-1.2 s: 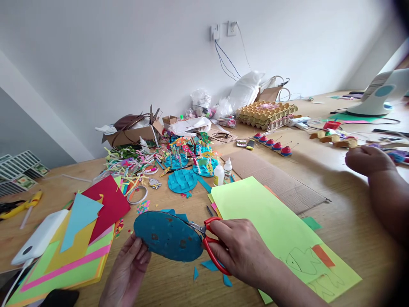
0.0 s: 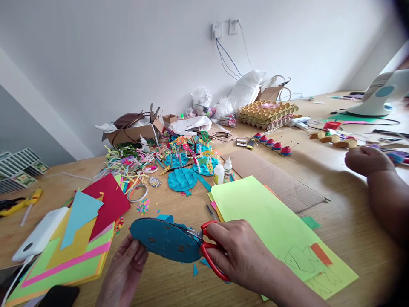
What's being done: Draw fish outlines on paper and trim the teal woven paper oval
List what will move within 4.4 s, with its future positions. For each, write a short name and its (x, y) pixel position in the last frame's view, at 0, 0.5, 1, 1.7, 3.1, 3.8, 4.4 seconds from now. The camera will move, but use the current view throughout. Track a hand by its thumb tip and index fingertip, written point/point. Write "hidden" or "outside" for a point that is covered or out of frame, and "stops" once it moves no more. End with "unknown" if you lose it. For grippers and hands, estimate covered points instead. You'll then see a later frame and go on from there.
teal woven paper oval: (166, 240) (168, 241) (166, 243) (165, 246) (154, 237) (128, 240) (152, 253)
red-handled scissors: (208, 245) (210, 249) (209, 253) (208, 258) (203, 297) outside outside
left hand: (141, 239)/(132, 245) (142, 240)/(134, 240) (140, 241)/(132, 243) (138, 244)/(132, 236) (114, 252)/(109, 247) (91, 275)/(82, 270) (113, 283)/(110, 278)
right hand: (206, 241)/(213, 249) (207, 247)/(217, 253) (207, 252)/(216, 257) (206, 258)/(216, 264) outside/(211, 298) (177, 299)/(176, 302) (171, 256)/(169, 261)

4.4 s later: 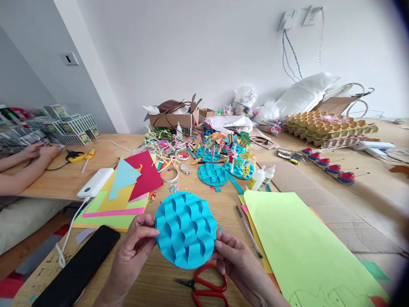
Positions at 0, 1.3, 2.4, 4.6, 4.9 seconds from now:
teal woven paper oval: (185, 230) (161, 260) (178, 257) stops
long teal paper offcut: (248, 263) (248, 263) (247, 260) (239, 185) (239, 185)
left hand: (158, 242)/(156, 237) (163, 230)/(164, 223) (229, 260)/(242, 253) (243, 180)/(243, 176) (239, 184)/(238, 180)
right hand: (212, 239)/(206, 243) (247, 243)/(242, 251) (263, 265)/(256, 268) unknown

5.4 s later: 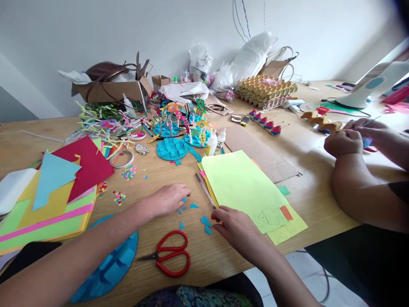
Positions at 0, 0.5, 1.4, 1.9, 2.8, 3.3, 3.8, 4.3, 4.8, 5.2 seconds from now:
bunch of small teal paper scraps: (185, 203) (185, 203) (183, 204) (181, 203) (191, 203) (193, 202) (191, 204) (179, 201) (160, 211) (145, 221)
left hand: (183, 203)/(188, 201) (183, 202)/(186, 204) (180, 202)/(185, 203) (178, 202)/(183, 202) (184, 205)/(189, 203) (188, 204)/(194, 203) (182, 204)/(189, 202) (175, 200)/(180, 195) (149, 215)/(163, 209) (136, 223)/(146, 224)
right hand: (217, 222)/(212, 223) (210, 219)/(206, 220) (211, 219)/(206, 220) (208, 213)/(203, 214) (201, 199)/(196, 200) (201, 203)/(195, 203) (201, 201)/(193, 200) (203, 204)/(195, 203) (175, 244)/(174, 245) (175, 261)/(171, 248)

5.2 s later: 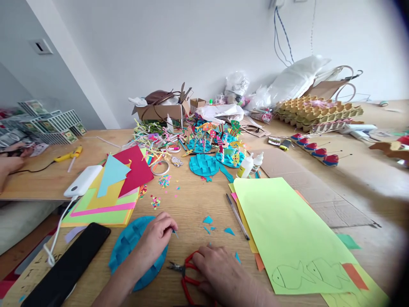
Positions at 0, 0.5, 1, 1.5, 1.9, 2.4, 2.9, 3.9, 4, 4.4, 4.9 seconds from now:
red-handled scissors: (190, 274) (193, 274) (226, 248) (205, 271) (209, 272) stops
bunch of small teal paper scraps: (174, 231) (172, 216) (181, 215) (192, 218) (204, 227) (207, 230) (218, 232) (217, 227) (215, 224) (210, 227) (207, 229)
left hand: (169, 230)/(177, 234) (172, 219)/(173, 218) (181, 220)/(179, 225) (192, 220)/(188, 228) (201, 227)/(199, 234) (203, 233)/(205, 234) (216, 237)/(215, 226) (221, 231)/(216, 230) (219, 229)/(214, 228) (214, 231)/(209, 230) (211, 233)/(207, 232)
right hand: (200, 284)/(197, 269) (209, 276)/(203, 271) (230, 255)/(232, 261) (217, 277)/(212, 273) (224, 251)/(222, 256) (232, 232)/(228, 233) (222, 230)/(225, 233) (226, 230)/(225, 232) (235, 235)/(232, 237) (240, 253)/(239, 260) (241, 256)/(238, 261)

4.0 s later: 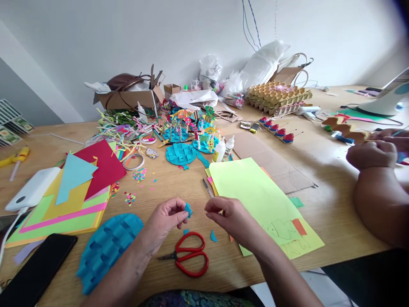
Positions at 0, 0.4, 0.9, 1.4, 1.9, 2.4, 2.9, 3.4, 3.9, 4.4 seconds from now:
bunch of small teal paper scraps: (188, 210) (184, 213) (181, 215) (188, 224) (190, 215) (184, 209) (169, 207) (170, 210) (173, 211) (178, 209)
left hand: (192, 214)/(188, 214) (187, 217)/(183, 216) (184, 219)/(182, 218) (192, 226)/(186, 225) (193, 219)/(190, 211) (185, 211)/(183, 212) (171, 207)/(169, 208) (172, 211)/(171, 210) (176, 211)/(174, 210) (181, 210)/(176, 211)
right hand: (208, 216)/(205, 219) (215, 230)/(214, 237) (215, 233)/(213, 237) (211, 224)/(209, 227) (192, 213)/(196, 214) (189, 212)/(187, 212) (192, 207)/(186, 206) (191, 204)/(186, 205) (188, 204)/(186, 203) (183, 212)/(183, 212)

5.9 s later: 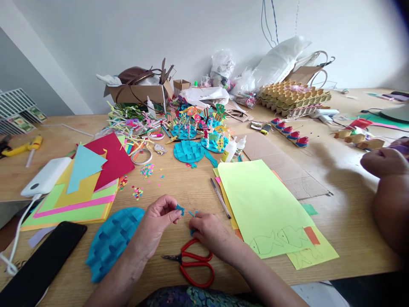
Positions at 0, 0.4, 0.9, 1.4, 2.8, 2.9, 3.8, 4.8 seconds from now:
bunch of small teal paper scraps: (180, 210) (180, 211) (183, 212) (188, 211) (210, 215) (211, 214) (219, 192) (217, 185)
left hand: (183, 212)/(178, 211) (183, 214)/(179, 212) (186, 214)/(182, 214) (191, 215)/(187, 215) (214, 218)/(207, 217) (216, 217)/(208, 216) (224, 196)/(214, 192) (218, 188)/(213, 182)
right hand: (196, 230)/(192, 233) (196, 231)/(192, 234) (194, 219)/(194, 219) (192, 215)/(192, 215) (211, 217)/(213, 219) (211, 216)/(213, 219) (221, 188)/(226, 178) (230, 195)/(226, 178)

